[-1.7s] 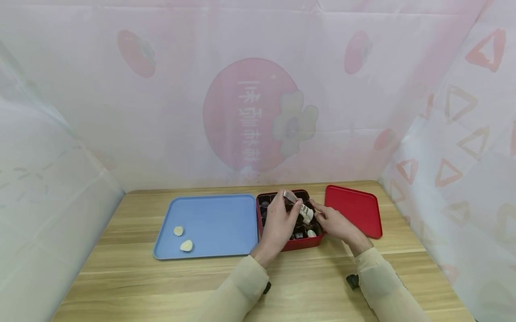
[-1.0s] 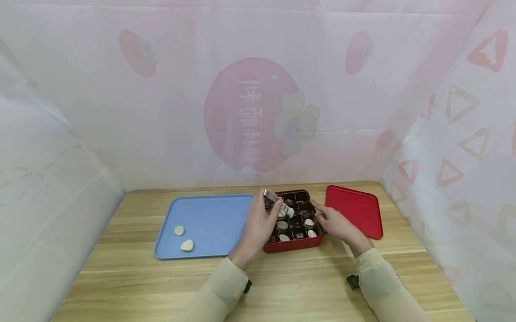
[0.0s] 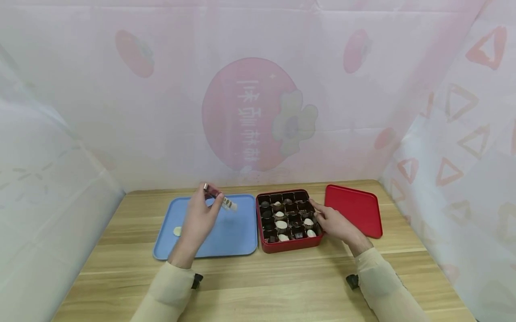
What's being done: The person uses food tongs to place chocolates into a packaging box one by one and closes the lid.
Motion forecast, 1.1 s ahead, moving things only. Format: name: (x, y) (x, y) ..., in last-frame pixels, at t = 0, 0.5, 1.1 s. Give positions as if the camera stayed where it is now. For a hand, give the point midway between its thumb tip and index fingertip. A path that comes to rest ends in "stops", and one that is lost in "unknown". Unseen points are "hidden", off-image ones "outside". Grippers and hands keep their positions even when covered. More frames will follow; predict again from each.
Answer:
metal food tongs with white tips: hidden (197, 200) (178, 207)

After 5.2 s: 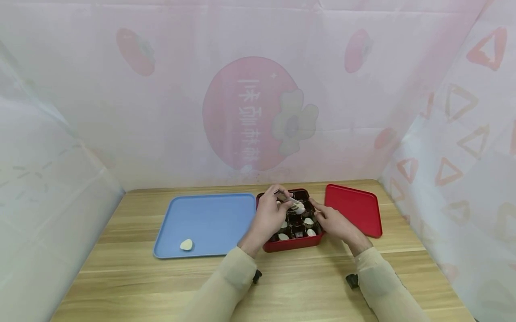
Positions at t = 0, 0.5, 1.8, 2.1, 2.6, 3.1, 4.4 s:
metal food tongs with white tips: (290, 201) (294, 199) (238, 196) (225, 196) (208, 201) (191, 211) (183, 225)
left hand: (284, 200) (287, 198) (232, 193) (219, 191) (202, 195) (188, 204) (182, 218)

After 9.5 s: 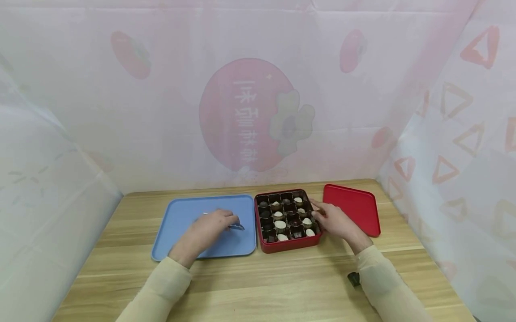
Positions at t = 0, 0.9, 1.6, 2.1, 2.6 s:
red square box lid: (352, 209) (350, 208) (345, 192) (329, 179) (306, 183)
left hand: (229, 227) (229, 235) (231, 236) (242, 220) (249, 194)
right hand: (305, 204) (333, 228) (339, 199) (337, 186) (326, 186)

